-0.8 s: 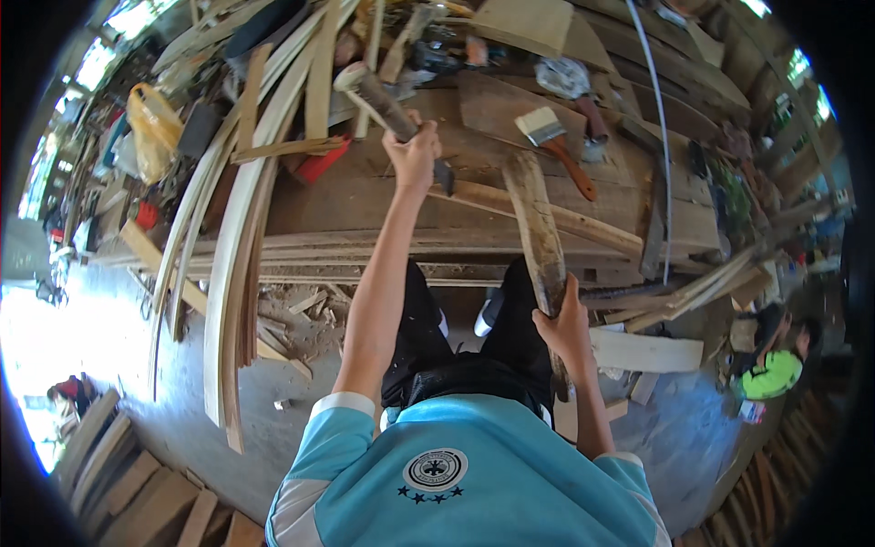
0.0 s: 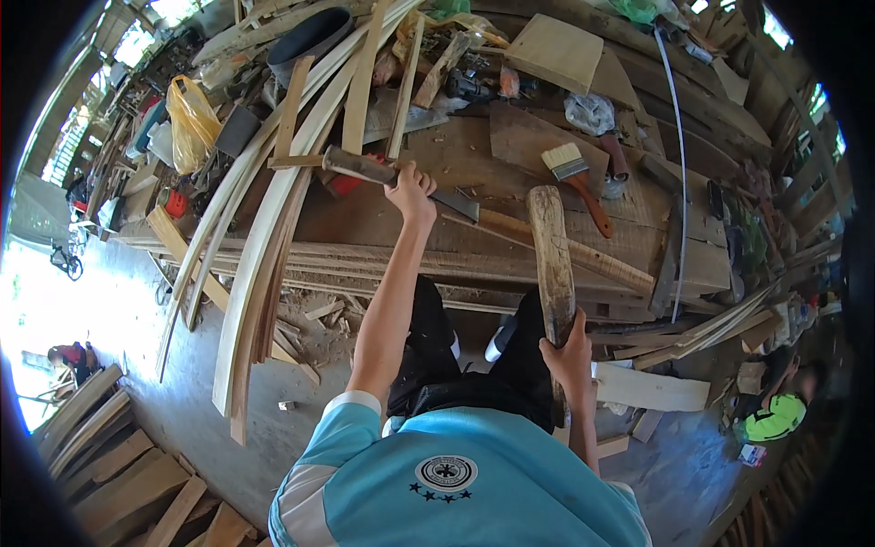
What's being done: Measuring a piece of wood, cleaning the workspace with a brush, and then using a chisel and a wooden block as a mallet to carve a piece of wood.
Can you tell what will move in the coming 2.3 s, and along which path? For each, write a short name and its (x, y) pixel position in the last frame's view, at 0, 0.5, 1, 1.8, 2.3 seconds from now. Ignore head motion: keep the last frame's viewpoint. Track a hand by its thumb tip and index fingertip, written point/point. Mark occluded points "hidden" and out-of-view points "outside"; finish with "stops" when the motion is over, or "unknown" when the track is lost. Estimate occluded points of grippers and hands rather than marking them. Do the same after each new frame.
wooden-handled chisel: (399, 179) (469, 132) (446, 138) (447, 150) (453, 145)
long wooden block mallet: (555, 283) (554, 279) (550, 277) (552, 273) (599, 224)
left hand: (415, 159)/(406, 165) (498, 125)/(480, 127) (470, 127)/(460, 139) (474, 142)/(461, 153) (485, 142)/(473, 154)
right hand: (548, 340)/(576, 306) (545, 336)/(573, 304) (545, 337)/(572, 305) (544, 335)/(570, 305) (600, 303)/(632, 246)

